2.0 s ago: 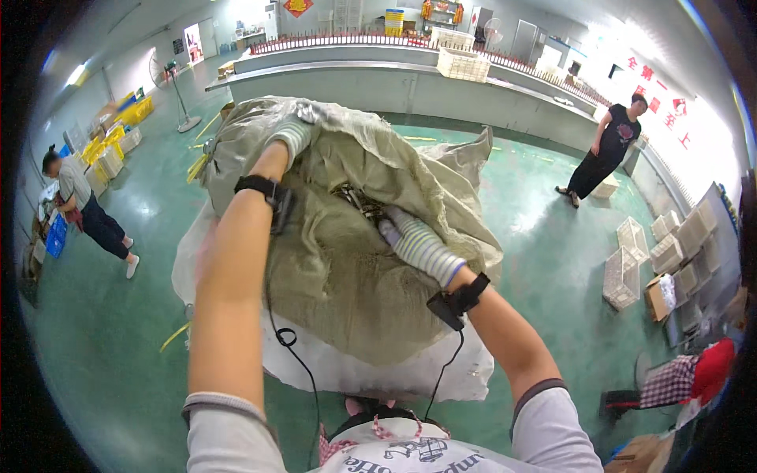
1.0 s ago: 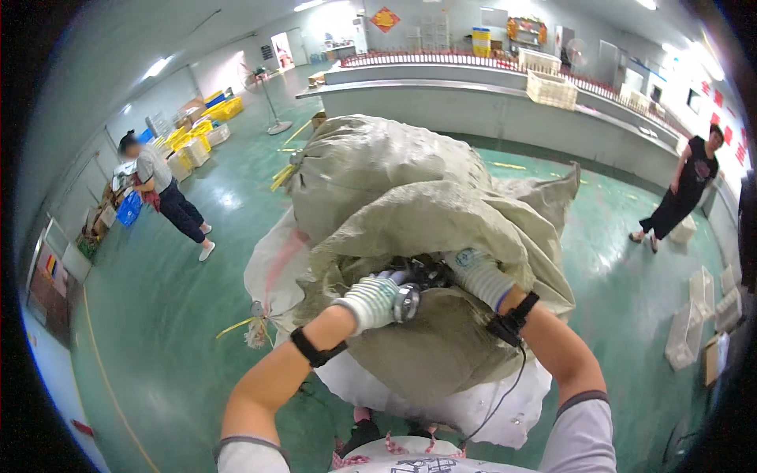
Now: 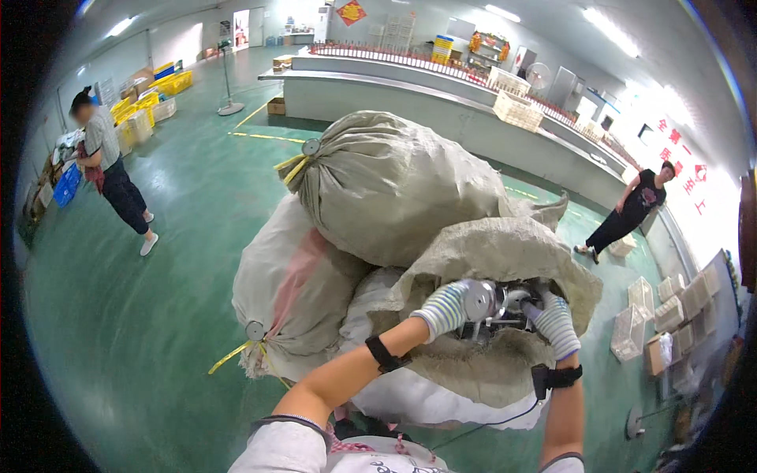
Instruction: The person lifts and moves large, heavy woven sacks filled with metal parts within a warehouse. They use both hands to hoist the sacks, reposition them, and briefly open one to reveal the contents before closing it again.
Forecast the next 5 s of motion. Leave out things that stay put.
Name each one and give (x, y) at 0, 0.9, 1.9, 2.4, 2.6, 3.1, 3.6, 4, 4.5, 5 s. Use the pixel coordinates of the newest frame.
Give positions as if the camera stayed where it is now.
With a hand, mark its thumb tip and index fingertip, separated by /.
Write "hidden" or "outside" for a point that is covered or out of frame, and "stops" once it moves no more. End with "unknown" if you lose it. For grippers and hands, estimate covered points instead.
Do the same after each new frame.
partly filled gray-green woven sack: (491, 310) (473, 304) (473, 304) (473, 304) (473, 304) (473, 304) (473, 304) (473, 304) (481, 301) (514, 263)
bunch of chrome disc-and-stem parts: (478, 300) (406, 257) (404, 148) (408, 145) (402, 151) (386, 148) (402, 155) (421, 151) stops
chrome disc-and-stem part: hidden (528, 269) (527, 315) (515, 325) (507, 317) (510, 337) (502, 337) (519, 292) hidden hidden
left hand: (476, 304)/(478, 293) (420, 265)/(418, 259) (405, 157)/(399, 147) (401, 152)/(400, 145) (397, 155)/(398, 151) (376, 126)/(373, 120) (401, 142)/(399, 132) (453, 225)/(467, 199) (421, 321)/(448, 307) (495, 137)/(505, 136)
right hand: (524, 306)/(532, 287) (535, 265)/(528, 256) (527, 314)/(533, 299) (515, 331)/(524, 314) (508, 324)/(517, 306) (511, 340)/(519, 326) (504, 340)/(512, 323) (513, 307)/(533, 294) (532, 344)/(567, 330) (658, 225)/(652, 226)

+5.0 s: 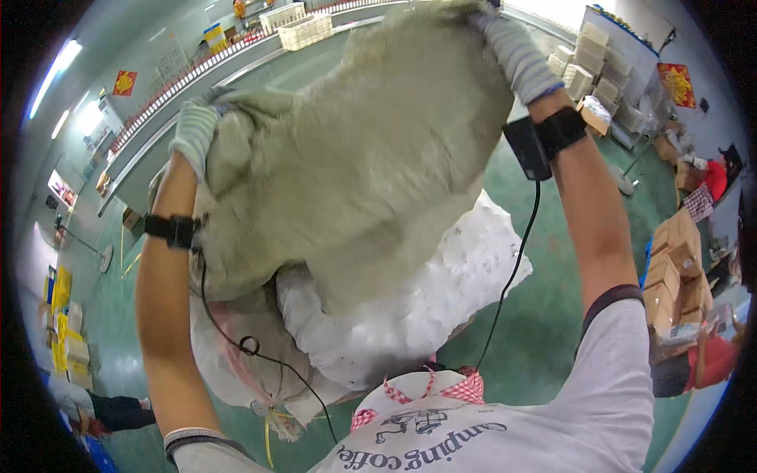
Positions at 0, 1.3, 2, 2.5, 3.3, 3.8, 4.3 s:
partly filled gray-green woven sack: (355, 177) (370, 194) (349, 200) (379, 191) (388, 207) (407, 189) (398, 182)
left hand: (226, 104)/(235, 92) (328, 288)/(323, 276) (304, 238)/(295, 202) (347, 144)/(363, 153) (325, 183)/(344, 168) (321, 196)/(335, 177) (315, 194)/(325, 175)
right hand: (469, 15)/(465, 22) (371, 151)/(360, 148) (366, 224)/(355, 204) (437, 199)/(458, 134) (369, 210)/(360, 208) (346, 233)/(347, 177) (337, 199)/(342, 165)

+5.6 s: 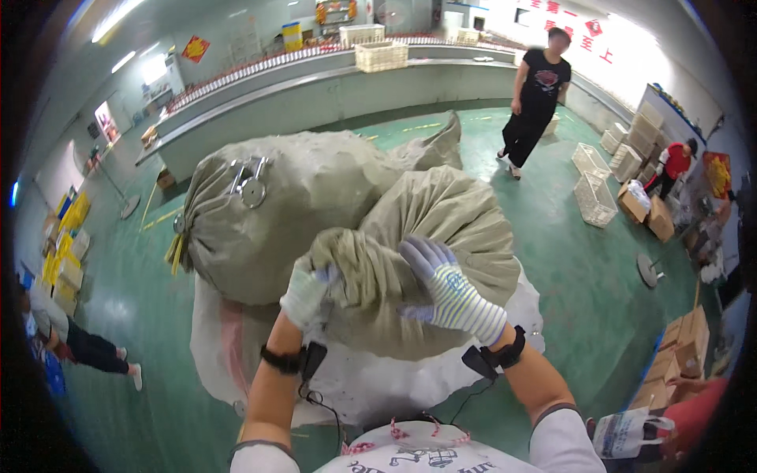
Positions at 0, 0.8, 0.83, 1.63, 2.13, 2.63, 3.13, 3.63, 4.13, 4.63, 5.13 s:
partly filled gray-green woven sack: (420, 260) (411, 260) (413, 261) (416, 265) (406, 273) (404, 269) (432, 253) (462, 276) (443, 263) (425, 280) (442, 273)
left hand: (341, 270)/(343, 259) (334, 258)/(324, 241) (330, 252)/(322, 235) (344, 306)/(321, 282) (320, 292)/(322, 284) (343, 313)/(345, 283) (400, 240)/(389, 181) (381, 244)/(362, 212) (412, 278)/(407, 246) (353, 269)/(358, 248) (383, 263)/(397, 266)
right hand: (399, 314)/(400, 248) (388, 269)/(394, 216) (393, 267)/(400, 214) (349, 309)/(322, 285) (349, 319)/(327, 264) (376, 304)/(385, 221) (451, 309)/(466, 242) (629, 323)/(619, 302) (395, 239)/(392, 220) (384, 267)/(394, 253) (471, 348)/(480, 302)

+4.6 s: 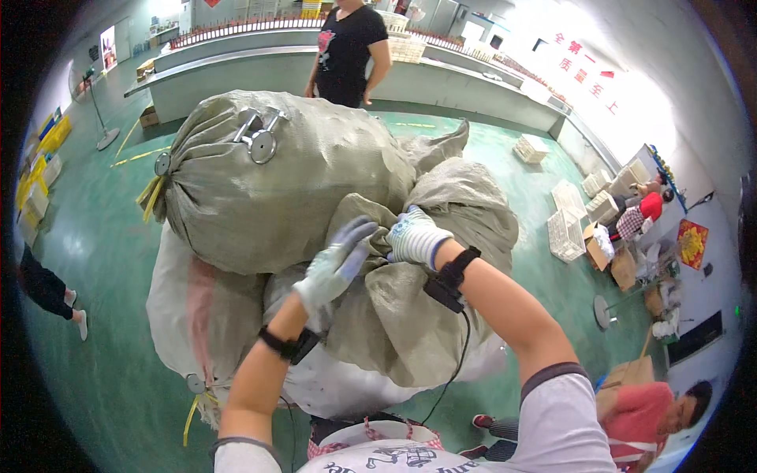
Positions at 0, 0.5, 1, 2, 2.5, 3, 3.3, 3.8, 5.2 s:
partly filled gray-green woven sack: (420, 278) (430, 274) (421, 253) (422, 253) stops
left hand: (365, 253)/(372, 232) (381, 252)/(391, 257) (337, 262)/(334, 242) (362, 328)/(359, 287) (337, 326)/(324, 284) (450, 400)/(467, 376) (501, 403)/(499, 390) (530, 360)/(521, 360) (533, 278)/(522, 284)
right hand: (390, 257)/(400, 244) (470, 353)/(488, 310) (395, 323)/(413, 273) (446, 304)/(480, 280) (458, 333)/(487, 309) (451, 384)/(432, 375) (502, 391)/(490, 386) (564, 370)/(553, 366) (560, 251)/(555, 256)

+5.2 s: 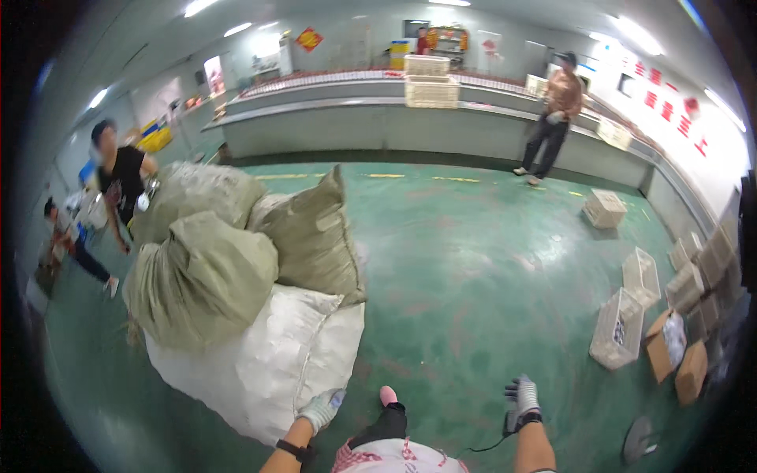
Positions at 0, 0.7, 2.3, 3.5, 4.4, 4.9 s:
left hand: (345, 394)/(343, 394) (246, 292)/(224, 277) (214, 260)/(198, 259) (214, 264)/(201, 266) (214, 262)/(204, 264) (215, 261)/(199, 259)
right hand: (518, 376)/(509, 381) (483, 332)/(480, 342) (299, 208)/(296, 196) (300, 209)/(300, 204) (298, 214)/(302, 211) (298, 203)/(298, 202)

